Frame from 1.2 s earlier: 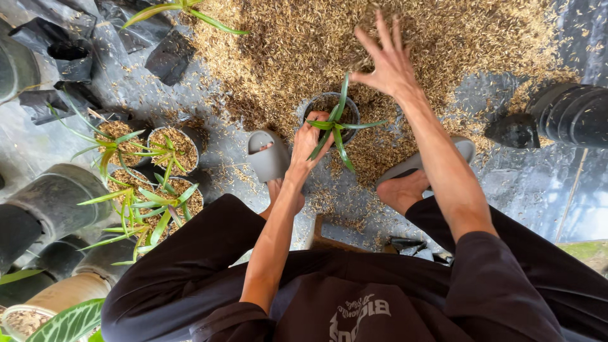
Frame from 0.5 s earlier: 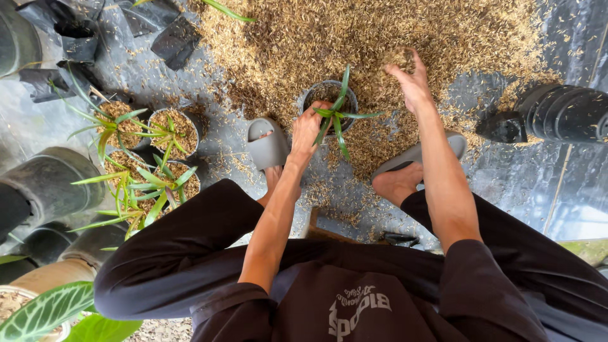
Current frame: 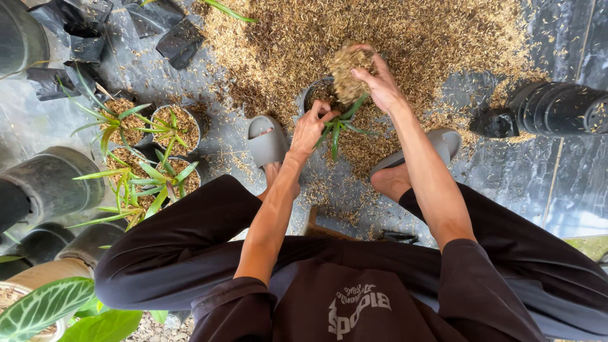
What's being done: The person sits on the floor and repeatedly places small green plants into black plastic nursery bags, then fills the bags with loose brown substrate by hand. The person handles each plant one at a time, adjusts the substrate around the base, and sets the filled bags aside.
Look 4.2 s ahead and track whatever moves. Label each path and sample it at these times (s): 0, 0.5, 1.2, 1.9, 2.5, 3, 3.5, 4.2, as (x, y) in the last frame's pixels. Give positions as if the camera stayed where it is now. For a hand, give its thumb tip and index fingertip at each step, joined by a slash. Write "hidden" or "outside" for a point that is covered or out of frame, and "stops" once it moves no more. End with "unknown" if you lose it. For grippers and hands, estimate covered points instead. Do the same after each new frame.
small green plant with narrow leaves: (337, 122) (341, 118) (341, 119) (341, 121) (333, 108) (327, 100) (329, 101) (340, 102)
left hand: (328, 121)/(337, 114) (330, 118)/(339, 110) (335, 115)/(338, 109) (335, 122)/(337, 103) (331, 115)/(330, 104) (332, 104)/(325, 95) (332, 107)/(325, 92) (340, 115)/(336, 99)
right hand: (354, 73)/(359, 47) (365, 90)/(383, 38) (352, 104)/(338, 74) (430, 30)/outside (378, 101)/(374, 74) (379, 118)/(388, 95) (348, 129)/(354, 102) (377, 119)/(381, 99)

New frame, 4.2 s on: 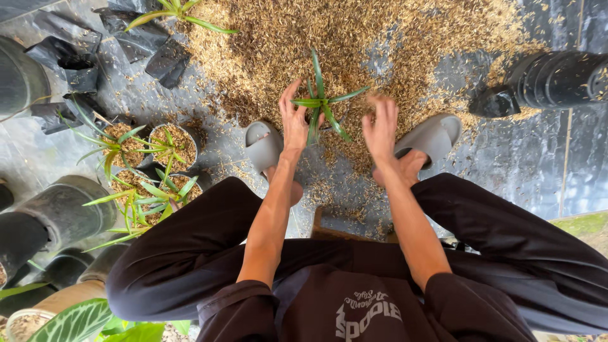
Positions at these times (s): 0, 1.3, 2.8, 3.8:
right hand: (362, 114)/(364, 94) (341, 116)/(332, 99) (351, 138)/(355, 110) (314, 150)/(322, 127)

